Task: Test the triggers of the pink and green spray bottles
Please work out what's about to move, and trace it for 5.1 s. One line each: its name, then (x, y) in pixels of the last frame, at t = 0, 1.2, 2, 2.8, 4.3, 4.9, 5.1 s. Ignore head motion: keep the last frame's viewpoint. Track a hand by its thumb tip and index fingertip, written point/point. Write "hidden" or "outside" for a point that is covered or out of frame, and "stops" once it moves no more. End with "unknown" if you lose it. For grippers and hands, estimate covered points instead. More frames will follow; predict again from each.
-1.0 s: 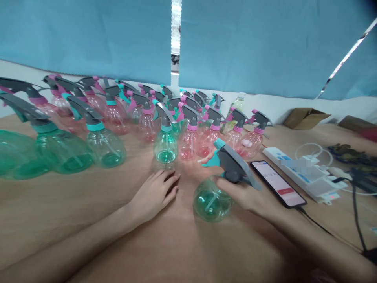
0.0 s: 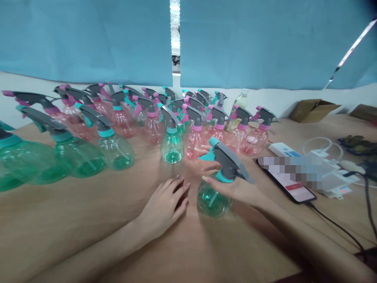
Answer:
green spray bottle with grey and teal trigger: (217, 187) (221, 191) (221, 192) (219, 190) (147, 150) (146, 147) (143, 148)
green spray bottle with grey and teal trigger: (172, 142) (172, 142) (172, 142) (172, 142) (165, 144) (171, 144) (175, 151)
left hand: (186, 199)/(190, 186) (186, 199)/(189, 186) (186, 199)/(189, 186) (186, 198)/(189, 187) (147, 160)/(133, 146) (146, 153)/(132, 137) (155, 166)/(147, 149)
right hand: (204, 177)/(201, 158) (212, 181)/(211, 173) (214, 182)/(213, 173) (209, 177)/(210, 172) (160, 126)/(167, 119) (165, 125)/(176, 123) (169, 132)/(180, 132)

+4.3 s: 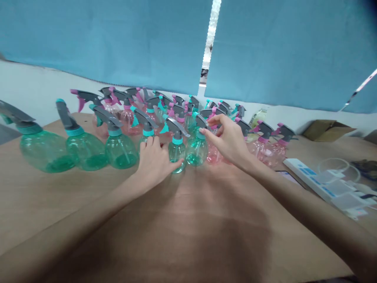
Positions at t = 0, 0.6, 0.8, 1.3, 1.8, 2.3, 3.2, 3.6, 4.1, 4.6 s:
green spray bottle with grey and teal trigger: (197, 146) (198, 146) (204, 153) (242, 191) (261, 193) (247, 176) (245, 175) stops
left hand: (182, 158)/(169, 144) (181, 152)/(169, 137) (192, 164)/(184, 149) (249, 213)/(236, 179) (256, 221)/(246, 180) (225, 203)/(221, 175) (220, 204)/(219, 184) stops
right hand: (203, 130)/(208, 125) (200, 129)/(207, 128) (206, 136)/(213, 137) (246, 185)/(251, 170) (264, 175)/(261, 168) (249, 163)/(257, 163) (242, 165)/(232, 148) (238, 163)/(231, 157) (238, 163)/(235, 159) (235, 164)/(234, 164)

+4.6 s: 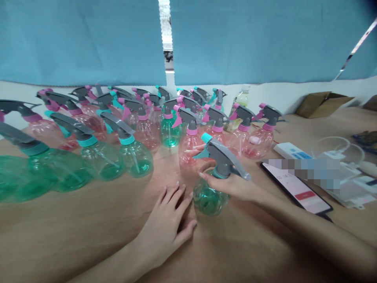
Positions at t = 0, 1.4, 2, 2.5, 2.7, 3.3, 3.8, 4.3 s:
right hand: (201, 172)/(199, 173) (214, 178)/(201, 164) (209, 176)/(193, 159) (210, 176)/(195, 161) (210, 176)/(194, 157) (209, 175)/(197, 160) (211, 176)/(197, 165) (206, 175)/(194, 147)

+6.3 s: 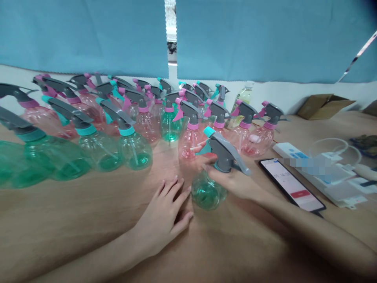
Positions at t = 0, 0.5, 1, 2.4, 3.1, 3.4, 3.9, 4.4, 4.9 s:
right hand: (206, 166)/(200, 165) (203, 166)/(202, 157) (204, 168)/(201, 165) (204, 167)/(194, 143) unknown

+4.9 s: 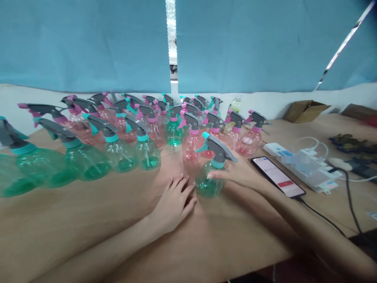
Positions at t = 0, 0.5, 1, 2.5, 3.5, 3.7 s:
green spray bottle with grey and teal trigger: (211, 174) (196, 169) (172, 152) (172, 148) (173, 147) (174, 147)
pink spray bottle with grey and pink trigger: (192, 144) (192, 144) (192, 144) (196, 150) (212, 163) (213, 165)
left hand: (195, 199)/(195, 185) (179, 203)/(181, 191) (170, 205)/(174, 195) (174, 195)/(176, 187) (180, 150)/(158, 142) (184, 157)/(165, 146)
right hand: (205, 179)/(207, 142) (192, 181)/(199, 161) (167, 159)/(177, 141) (193, 147)/(200, 141) (203, 163)/(213, 152) (204, 166)/(214, 156)

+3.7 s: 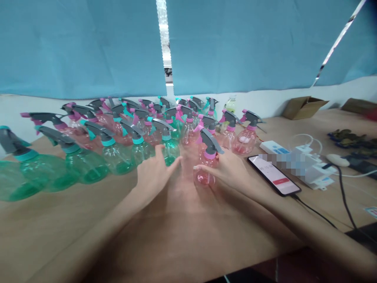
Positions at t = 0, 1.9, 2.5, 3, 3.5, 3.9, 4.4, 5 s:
pink spray bottle with grey and pink trigger: (206, 166) (214, 173) (204, 165) (203, 165) (203, 164) stops
left hand: (179, 158)/(160, 149) (192, 206)/(191, 181) (192, 203)/(191, 181) (191, 202)/(191, 181) stops
right hand: (198, 167)/(208, 156) (215, 164)/(223, 165) (204, 156)/(199, 153) (201, 156)/(197, 153) (200, 156)/(199, 156) (200, 157)/(201, 157) (202, 153)/(204, 151) (201, 155)/(192, 142)

